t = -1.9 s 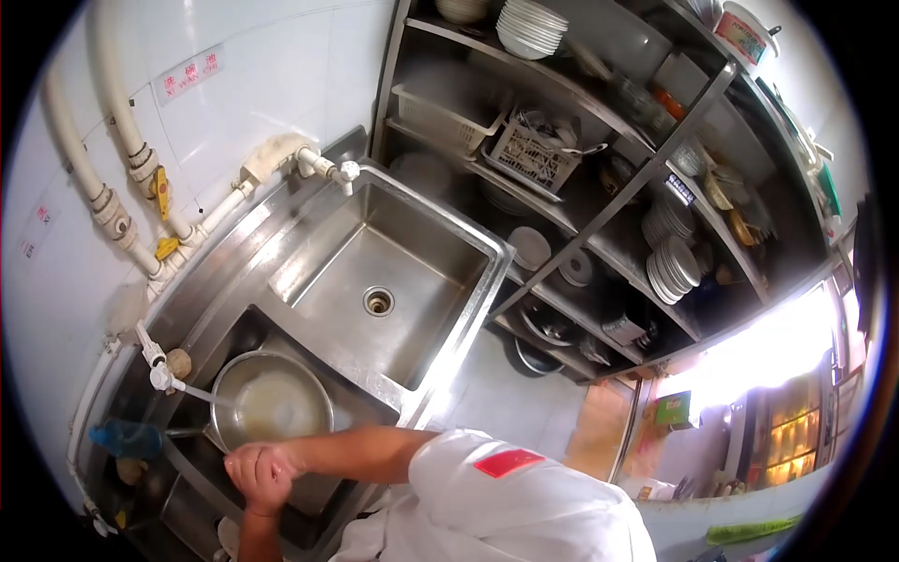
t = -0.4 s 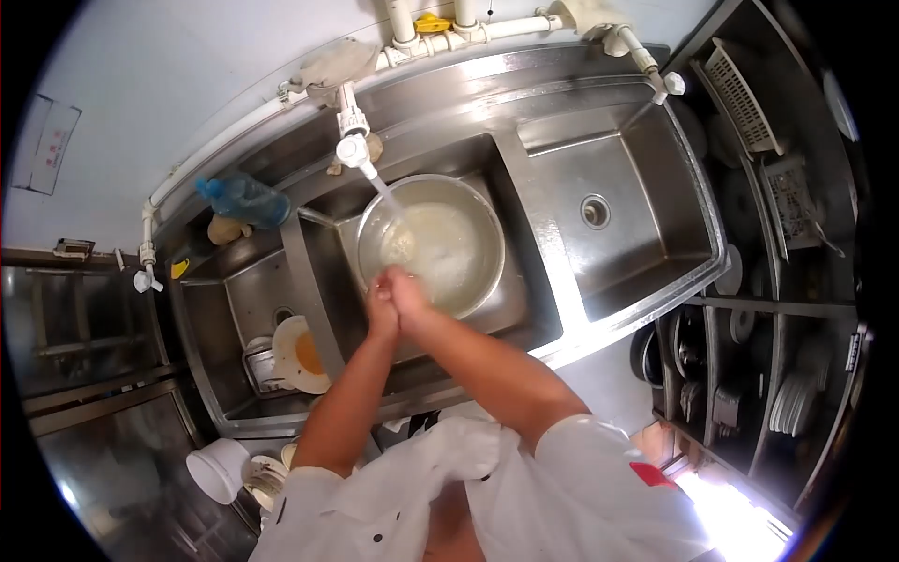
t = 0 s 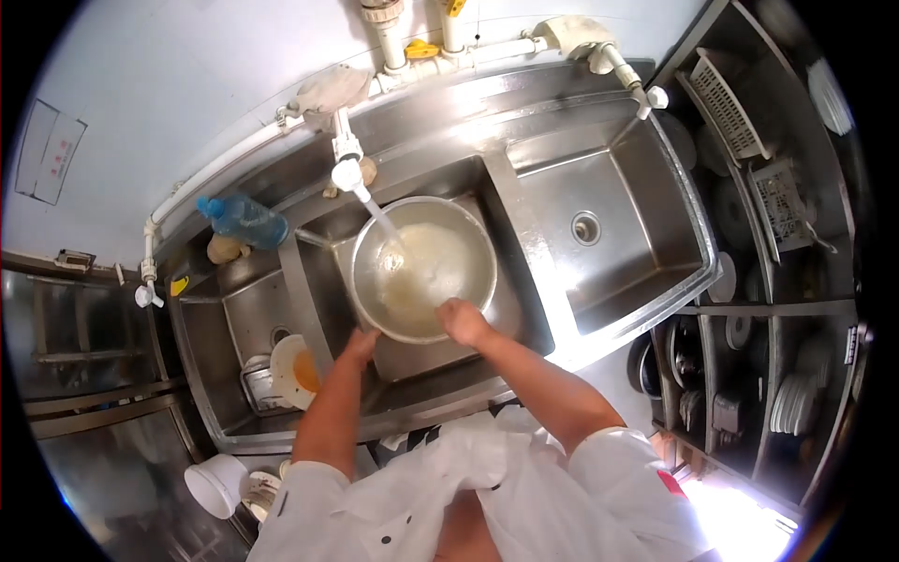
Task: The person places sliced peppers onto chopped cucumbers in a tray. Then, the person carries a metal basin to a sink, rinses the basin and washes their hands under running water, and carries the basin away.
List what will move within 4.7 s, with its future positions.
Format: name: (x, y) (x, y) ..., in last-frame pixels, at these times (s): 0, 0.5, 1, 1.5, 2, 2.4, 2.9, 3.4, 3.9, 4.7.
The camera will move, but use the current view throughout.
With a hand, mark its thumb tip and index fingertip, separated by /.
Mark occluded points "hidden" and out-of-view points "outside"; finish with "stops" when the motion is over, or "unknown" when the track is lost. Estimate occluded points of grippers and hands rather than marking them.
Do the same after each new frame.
round stainless steel basin: (423, 270) (412, 268) (426, 273) (418, 289) (415, 322) (444, 312) (442, 306) (442, 306) (442, 306) (437, 293)
left hand: (379, 326)/(373, 323) (381, 321)/(389, 316) (406, 318)/(409, 318) (380, 318)/(380, 318) (387, 333)/(380, 326) (380, 324)/(377, 319) (354, 298)/(348, 292) (357, 195)/(346, 176) (368, 300)/(343, 282) (419, 343)/(416, 346)
right hand: (439, 307)/(445, 313) (501, 261)/(494, 263) (471, 269)/(463, 271) (484, 300)/(479, 300) (472, 297)/(465, 299) (509, 295)/(496, 297) (475, 330)/(467, 328) (462, 338)/(456, 339) (448, 345)/(450, 345) (469, 342)/(469, 346)

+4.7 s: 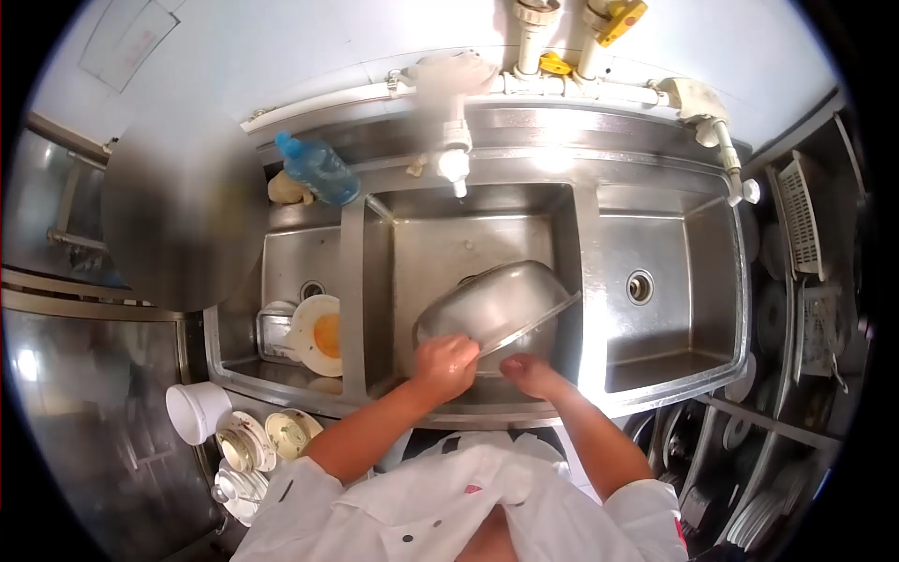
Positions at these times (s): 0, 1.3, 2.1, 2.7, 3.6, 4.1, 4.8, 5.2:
round stainless steel basin: (496, 309) (462, 277) (459, 279) (495, 286) (476, 296) (486, 294) (486, 298) (473, 304)
left hand: (466, 354)/(462, 356) (412, 317)/(410, 319) (413, 310)/(407, 308) (442, 326)/(438, 333) (420, 305)/(416, 304) (437, 334)/(425, 332) (429, 327)/(418, 326) (409, 292)/(412, 303)
right hand: (507, 365)/(504, 368) (479, 338)/(464, 317) (489, 326)/(481, 309) (470, 338)/(466, 322) (511, 343)/(502, 326) (505, 343)/(502, 329) (511, 349)/(509, 320) (492, 369)/(492, 357)

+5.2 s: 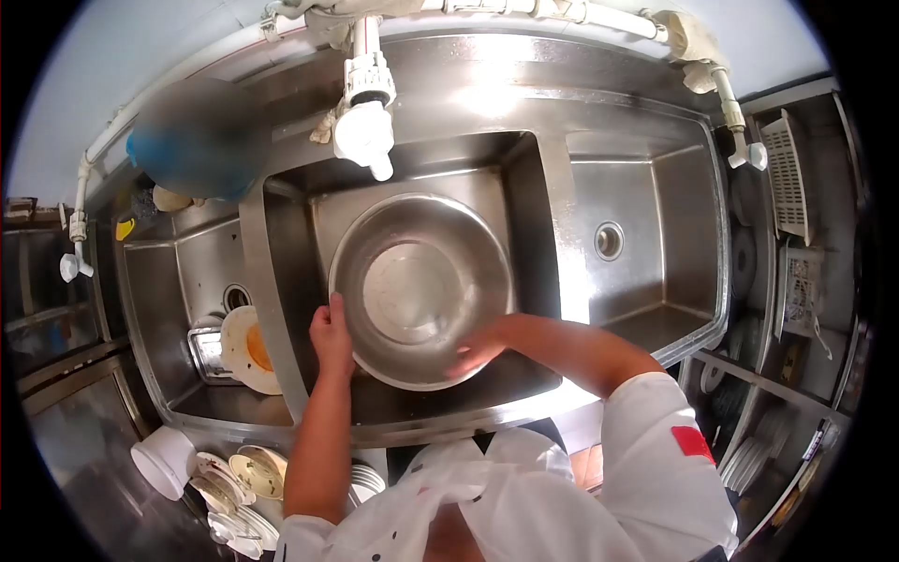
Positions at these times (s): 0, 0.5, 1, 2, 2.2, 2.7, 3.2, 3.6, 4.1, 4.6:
round stainless steel basin: (420, 291) (428, 295) (433, 296) (428, 283) (412, 315) (463, 336) (459, 350) (454, 332) (477, 325) (479, 286)
left hand: (338, 299)/(346, 307) (344, 300)/(356, 314) (352, 300)/(360, 314) (377, 308)/(385, 294) (407, 301)/(387, 258) (401, 244)/(415, 246) (468, 346)/(455, 295) (504, 418)/(519, 377) (383, 241)/(410, 247) (392, 335)/(400, 315)
right hand: (457, 371)/(453, 351) (420, 295)/(431, 264) (416, 301)/(435, 273) (413, 350)/(416, 322) (454, 336)/(463, 321) (526, 366)/(524, 357) (511, 341)/(506, 351) (527, 336)/(514, 349) (591, 363)/(575, 380) (593, 300)/(554, 289)

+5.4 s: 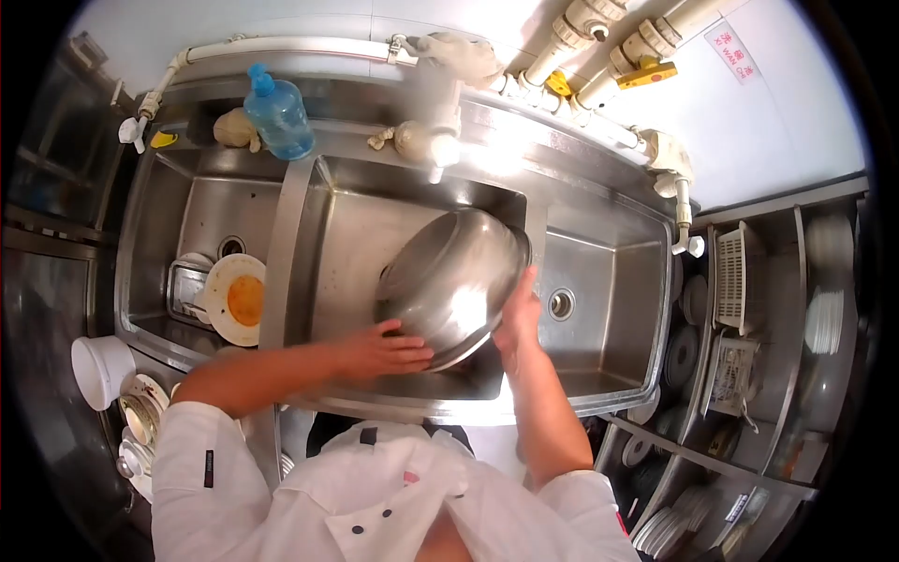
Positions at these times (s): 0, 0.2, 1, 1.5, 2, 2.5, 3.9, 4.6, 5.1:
round stainless steel basin: (454, 289) (448, 293) (460, 308) (458, 309) (451, 312) (469, 286) (456, 314) (427, 272) (421, 265)
left hand: (404, 370)/(427, 361) (459, 339)/(485, 316) (465, 291)/(459, 255) (432, 255)/(423, 237) (472, 228)/(474, 227) (374, 286)/(399, 285) (383, 271)/(410, 281) (361, 297)/(380, 298) (436, 189)/(439, 147)
right hand: (535, 268)/(499, 278) (530, 269)/(496, 283) (544, 304)/(516, 307) (547, 313)/(521, 314) (526, 328)/(505, 328) (552, 318)/(529, 305) (541, 344)/(520, 351) (444, 303)/(448, 316) (402, 337)/(405, 333)

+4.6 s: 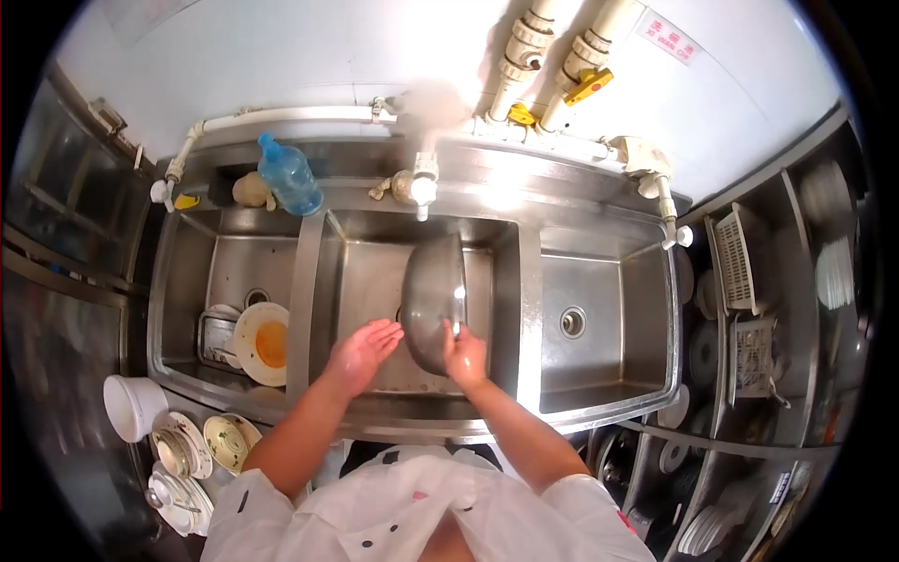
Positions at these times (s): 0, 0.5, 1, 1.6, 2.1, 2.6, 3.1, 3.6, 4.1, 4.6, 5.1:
left hand: (370, 323)/(388, 324) (415, 222)/(413, 188) (437, 201)/(410, 190) (411, 256)/(418, 263) (433, 261)/(433, 271) (435, 252)/(443, 259) (410, 267)/(425, 270) (409, 254)/(417, 258) (462, 277)/(460, 276) (414, 266)/(418, 269) (379, 289)/(369, 282)
right hand: (446, 324)/(452, 337) (418, 364)/(420, 362) (425, 347)/(429, 346) (430, 268)/(420, 268) (451, 269)/(440, 265) (457, 265)/(440, 259) (389, 273)/(397, 274) (397, 269)/(402, 270) (465, 272)/(456, 261) (420, 269)/(411, 268) (403, 277)/(409, 281)

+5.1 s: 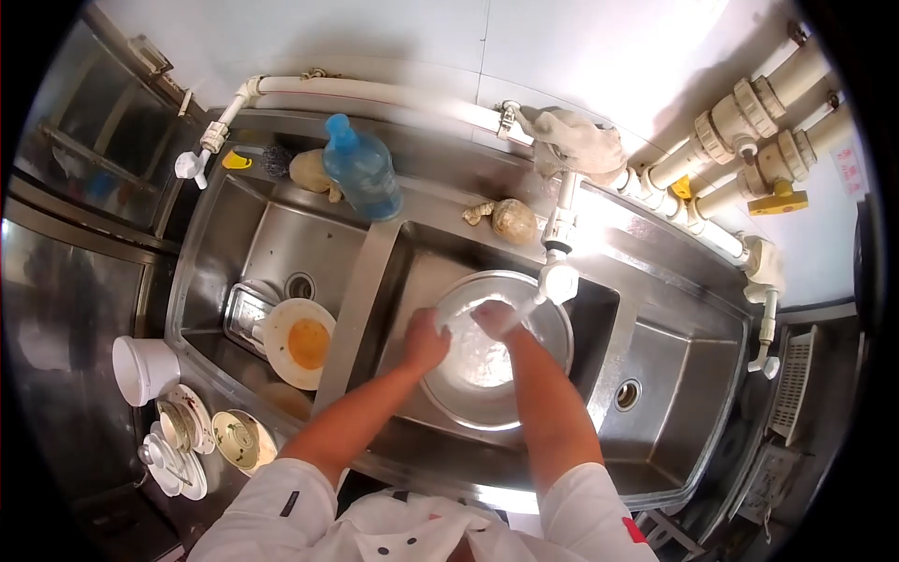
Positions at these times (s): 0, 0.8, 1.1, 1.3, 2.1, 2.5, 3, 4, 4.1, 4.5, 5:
round stainless steel basin: (496, 350) (475, 343) (478, 352) (486, 356) (497, 349) (501, 355) (506, 375) (491, 377) (493, 371) (476, 366) (476, 349)
left hand: (446, 329)/(435, 314) (414, 374)/(415, 373) (407, 373)/(402, 367) (415, 356)/(414, 353) (429, 369)/(432, 369) (463, 411)/(464, 416) (503, 321)/(504, 321) (436, 330)/(428, 319) (434, 338)/(425, 337) (414, 382)/(413, 376) (413, 373)/(410, 374)
right hand: (475, 317)/(481, 320) (512, 322)/(504, 326) (524, 350)/(516, 346) (551, 376)/(553, 368) (577, 433)/(611, 438) stops

